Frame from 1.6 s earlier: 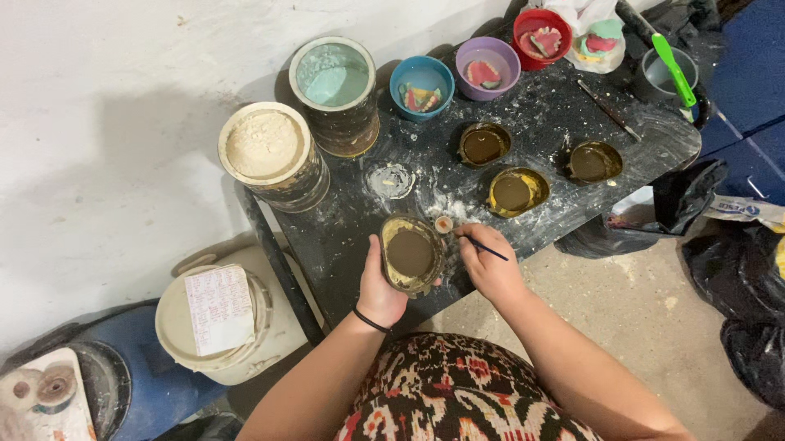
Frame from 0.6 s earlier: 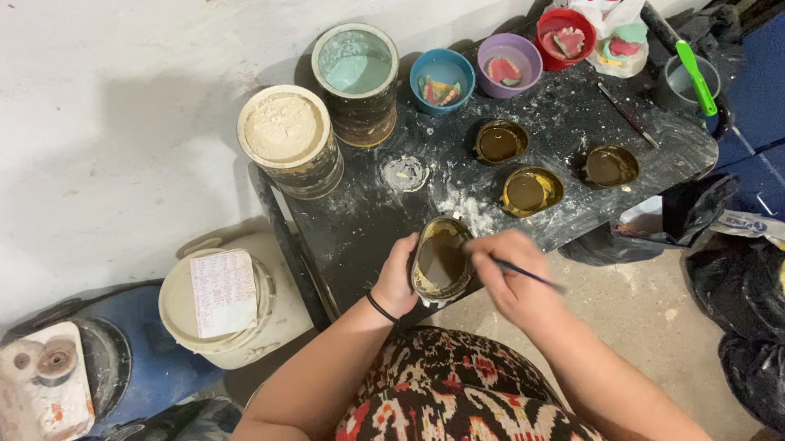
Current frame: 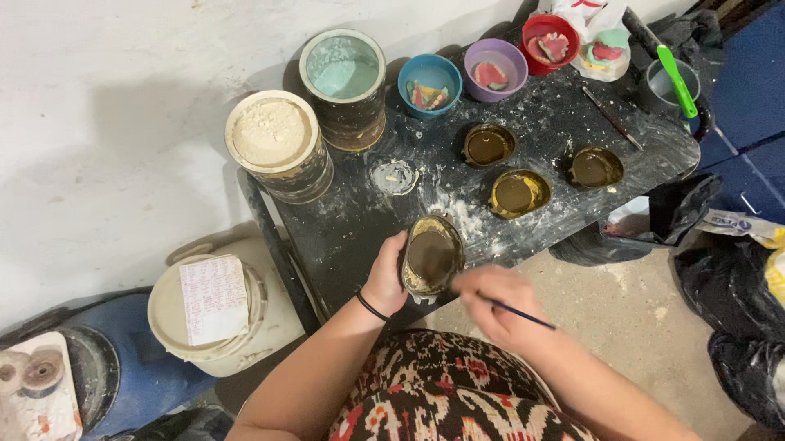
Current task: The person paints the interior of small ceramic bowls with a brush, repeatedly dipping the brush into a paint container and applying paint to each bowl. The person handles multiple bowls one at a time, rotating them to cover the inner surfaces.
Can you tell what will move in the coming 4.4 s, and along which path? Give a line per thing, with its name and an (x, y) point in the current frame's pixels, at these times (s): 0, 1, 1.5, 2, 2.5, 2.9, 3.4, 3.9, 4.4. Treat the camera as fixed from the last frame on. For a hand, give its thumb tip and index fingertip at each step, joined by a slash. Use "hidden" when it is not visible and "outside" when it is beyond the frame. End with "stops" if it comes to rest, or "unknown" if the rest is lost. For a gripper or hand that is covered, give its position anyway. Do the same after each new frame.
oval brass-colored bowl: (432, 256) (435, 260) (411, 240) (415, 243) (435, 253) (442, 253) stops
blue-handled paintbrush: (500, 305) (480, 293) (515, 244) (487, 243) (495, 257) (509, 258) (496, 268) (495, 264) (501, 242)
left hand: (407, 237)/(434, 238) (417, 236)/(444, 239) (383, 226)/(407, 223) (390, 231)/(417, 227) (413, 234)/(437, 231) (421, 232)/(445, 231) (426, 229)/(451, 236) stops
right hand: (466, 298)/(452, 301) (457, 286)/(439, 284) (488, 239)/(478, 232) (468, 243)/(461, 237) (469, 249)/(459, 240) (485, 253)/(475, 245) (459, 277)/(450, 286) (467, 273)/(456, 283) (486, 251)/(482, 256)

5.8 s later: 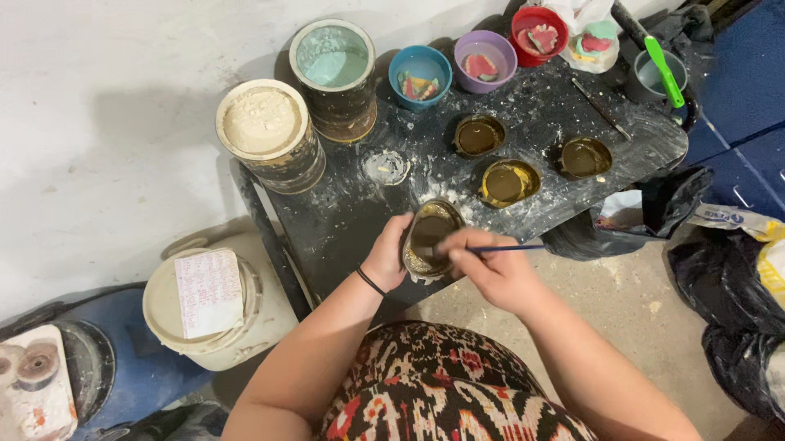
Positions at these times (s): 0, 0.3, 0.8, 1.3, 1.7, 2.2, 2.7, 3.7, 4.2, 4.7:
oval brass-colored bowl: (432, 239) (407, 232) (395, 219) (408, 219) (414, 217) (412, 215) (425, 224) (436, 224) (438, 221) (408, 265)
blue-handled paintbrush: (482, 250) (524, 205) (473, 219) (477, 232) (480, 230) (484, 227) (463, 222) (476, 218) (478, 215) (454, 236)
left hand: (417, 216)/(439, 217) (378, 212)/(408, 219) (392, 240)/(379, 201) (418, 252)/(390, 195) (423, 256)/(394, 192) (425, 255)/(395, 189) (433, 264)/(413, 199) (358, 231)/(410, 195) (348, 234)/(409, 196) (373, 224)/(422, 218)
right hand: (452, 258)/(442, 258) (507, 208)/(500, 200) (456, 224)/(452, 218) (449, 231)/(448, 234) (449, 229)/(445, 232) (461, 226)/(455, 224) (430, 268)/(456, 220) (442, 266)/(462, 218) (442, 263)/(464, 213) (435, 287)/(434, 242)

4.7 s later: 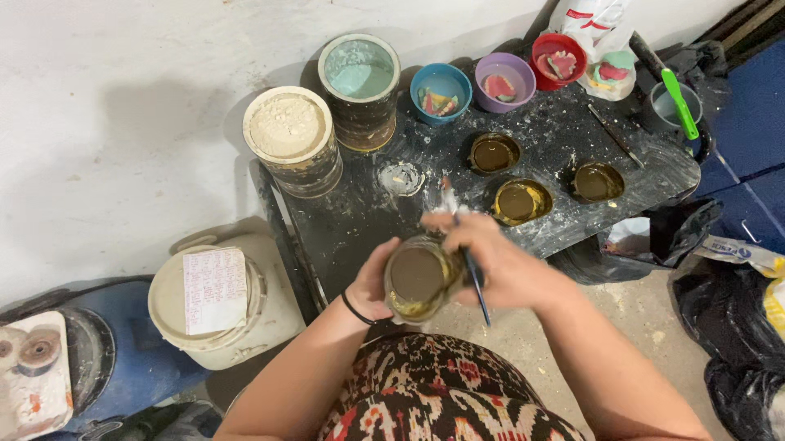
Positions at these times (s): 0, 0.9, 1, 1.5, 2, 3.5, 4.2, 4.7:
oval brass-colored bowl: (420, 278) (413, 244) (414, 241) (426, 246) (428, 241) (454, 243) (401, 240) (405, 233)
blue-handled paintbrush: (467, 252) (483, 233) (497, 228) (482, 242) (497, 238) (489, 253) (509, 230) (483, 228)
left hand: (386, 235)/(434, 231) (377, 242)/(408, 228) (372, 248)/(401, 234) (404, 241)/(426, 230) (413, 238)/(423, 226) (420, 258)/(435, 215) (370, 232)/(413, 227) (367, 231)/(401, 204)
right hand: (445, 301)/(448, 257) (463, 237)/(463, 234) (477, 231)/(470, 228) (451, 236)/(446, 233) (468, 239)/(468, 248) (442, 289)/(481, 244) (491, 229)/(481, 207) (467, 231)/(463, 231)

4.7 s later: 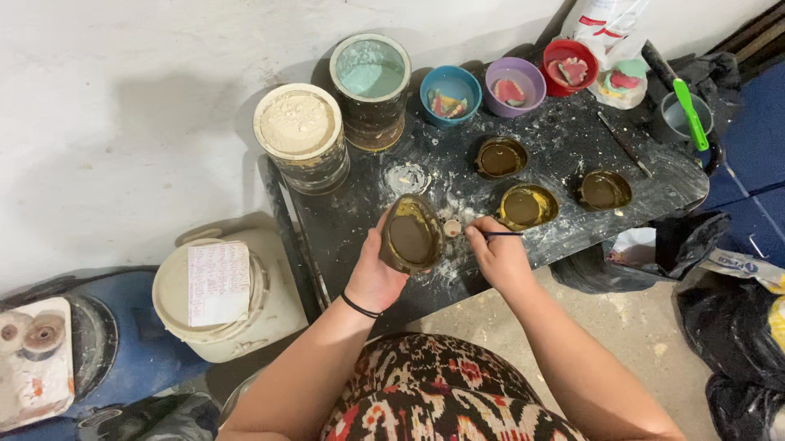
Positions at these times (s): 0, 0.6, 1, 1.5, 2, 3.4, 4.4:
oval brass-colored bowl: (411, 234) (425, 242) (427, 245) (428, 244) (434, 243) (453, 244) (489, 250)
blue-handled paintbrush: (488, 233) (491, 250) (498, 242) (523, 244) (502, 245) (498, 285) (520, 262)
left hand: (373, 230)/(408, 205) (390, 228)/(431, 220) (395, 226)/(433, 219) (403, 232)/(431, 212) (429, 250)/(427, 204) (445, 268)/(433, 212) (443, 254)/(461, 215)
right hand: (472, 234)/(468, 234) (454, 245)/(454, 252) (467, 243)/(470, 257) (485, 239)/(475, 255) (474, 241)/(469, 250) (481, 271)/(478, 253) (478, 291)/(514, 253)

